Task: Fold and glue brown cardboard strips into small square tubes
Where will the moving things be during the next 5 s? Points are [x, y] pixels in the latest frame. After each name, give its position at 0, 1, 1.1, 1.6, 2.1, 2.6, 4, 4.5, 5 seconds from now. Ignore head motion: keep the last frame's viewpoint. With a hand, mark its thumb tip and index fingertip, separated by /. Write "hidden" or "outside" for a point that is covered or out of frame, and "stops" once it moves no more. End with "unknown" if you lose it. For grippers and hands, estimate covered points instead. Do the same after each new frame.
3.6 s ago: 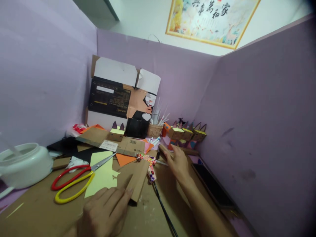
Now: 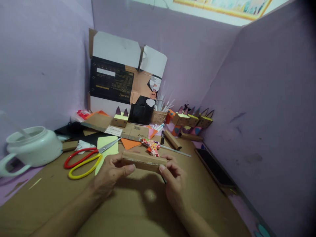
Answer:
folded brown cardboard tube: [144, 163] [148, 169] [148, 169] [146, 168] [144, 168] [143, 167] [144, 165] [147, 167] [143, 163]
left hand: [137, 167]/[138, 156] [148, 171]/[145, 179] [146, 170]/[139, 179] [145, 171]/[146, 167] [141, 166]/[140, 165] [139, 165]/[140, 161] [141, 164]/[140, 160] [143, 167]/[143, 164] [139, 161]/[136, 159]
right hand: [161, 166]/[162, 175] [155, 170]/[155, 166] [155, 169]/[154, 165] [156, 167]/[153, 163] [155, 165]/[151, 168] [152, 170]/[150, 165] [159, 163]/[153, 166] [155, 167]/[154, 164] [164, 160]/[161, 165]

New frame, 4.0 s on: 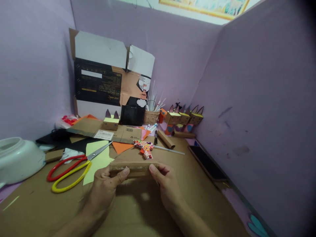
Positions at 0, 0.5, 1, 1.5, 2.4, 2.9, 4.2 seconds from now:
left hand: [131, 169]/[131, 164] [134, 172]/[134, 168] [128, 166]/[125, 164] [132, 169]/[131, 171] [134, 167]/[136, 167] [126, 159]/[131, 160] [130, 165]/[127, 172]
right hand: [149, 165]/[144, 170] [145, 171]/[145, 168] [155, 162]/[152, 167] [146, 170]/[145, 166] [149, 167]/[147, 164] [162, 157]/[152, 161] [151, 165]/[150, 169]

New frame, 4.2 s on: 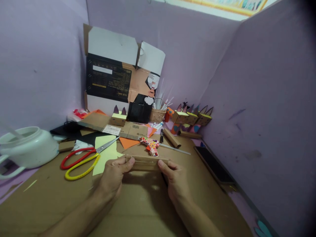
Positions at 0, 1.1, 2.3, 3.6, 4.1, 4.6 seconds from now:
folded brown cardboard tube: [146, 163] [147, 163] [147, 165] [145, 164] [139, 159] [137, 158]
left hand: [139, 159]/[135, 166] [140, 159]/[140, 160] [142, 165]/[141, 163] [136, 160]/[135, 165] [131, 154]/[130, 156] [131, 154]/[128, 156]
right hand: [158, 161]/[157, 165] [156, 164]/[154, 157] [153, 167]/[153, 164] [169, 155]/[159, 161] [170, 153]/[164, 155] [164, 156]/[167, 164]

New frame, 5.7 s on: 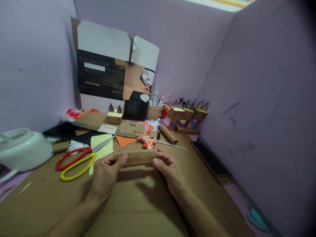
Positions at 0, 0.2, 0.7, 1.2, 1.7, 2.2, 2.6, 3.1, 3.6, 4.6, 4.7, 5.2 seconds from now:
folded brown cardboard tube: [137, 158] [144, 163] [146, 163] [143, 165] [141, 164] [141, 165] [141, 164] [141, 164] [141, 164] [144, 164] [144, 163] [144, 161]
right hand: [153, 161]/[152, 157] [148, 166]/[148, 156] [150, 166]/[153, 165] [147, 167]/[149, 164] [151, 160]/[150, 161] [151, 160]/[150, 162] [151, 160]/[149, 162] [151, 160]/[149, 163] [150, 160]/[149, 162] [147, 167]/[148, 164] [147, 166]/[148, 164] [155, 158]/[151, 162]

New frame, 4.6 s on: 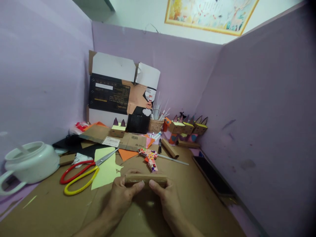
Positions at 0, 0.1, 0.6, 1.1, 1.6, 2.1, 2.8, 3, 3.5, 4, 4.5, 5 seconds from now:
folded brown cardboard tube: [146, 180] [146, 179] [146, 177] [144, 176] [153, 171] [153, 169] [154, 173] [147, 185] [144, 185] [139, 188] stops
left hand: [145, 183]/[144, 178] [144, 181]/[143, 177] [143, 175]/[146, 174] [138, 174]/[139, 168] [117, 160]/[114, 166] [124, 164]/[121, 170] [124, 165]/[115, 174] [123, 163]/[118, 171] [126, 168]/[125, 176] [128, 167]/[129, 177] [136, 176]/[132, 184] [137, 177]/[137, 168]
right hand: [149, 183]/[149, 180] [149, 182]/[149, 180] [156, 174]/[153, 177] [155, 173]/[152, 181] [165, 166]/[164, 172] [166, 165]/[162, 169] [166, 167]/[163, 170] [158, 171]/[157, 178] [158, 172]/[158, 183] [145, 176]/[141, 172] [139, 179]/[137, 183] [148, 169]/[147, 176]

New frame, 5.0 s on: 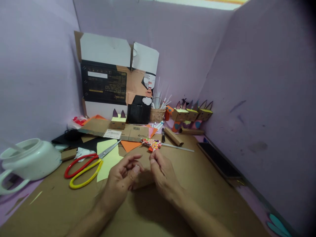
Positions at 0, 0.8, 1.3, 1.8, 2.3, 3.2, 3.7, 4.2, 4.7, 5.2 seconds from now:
left hand: [142, 167]/[141, 159] [140, 169]/[142, 173] [138, 172]/[141, 173] [138, 173]/[143, 174] [137, 173]/[147, 160] [129, 178]/[152, 167] [132, 175]/[152, 166] [133, 175]/[154, 168] [133, 174]/[152, 163] [132, 173]/[151, 162]
right hand: [153, 159]/[152, 166] [145, 171]/[139, 171] [149, 164]/[145, 168] [145, 173]/[142, 176] [154, 154]/[158, 169] [152, 158]/[151, 165] [151, 161]/[151, 166] [153, 165]/[155, 169] [154, 160]/[156, 165] [155, 153]/[153, 157]

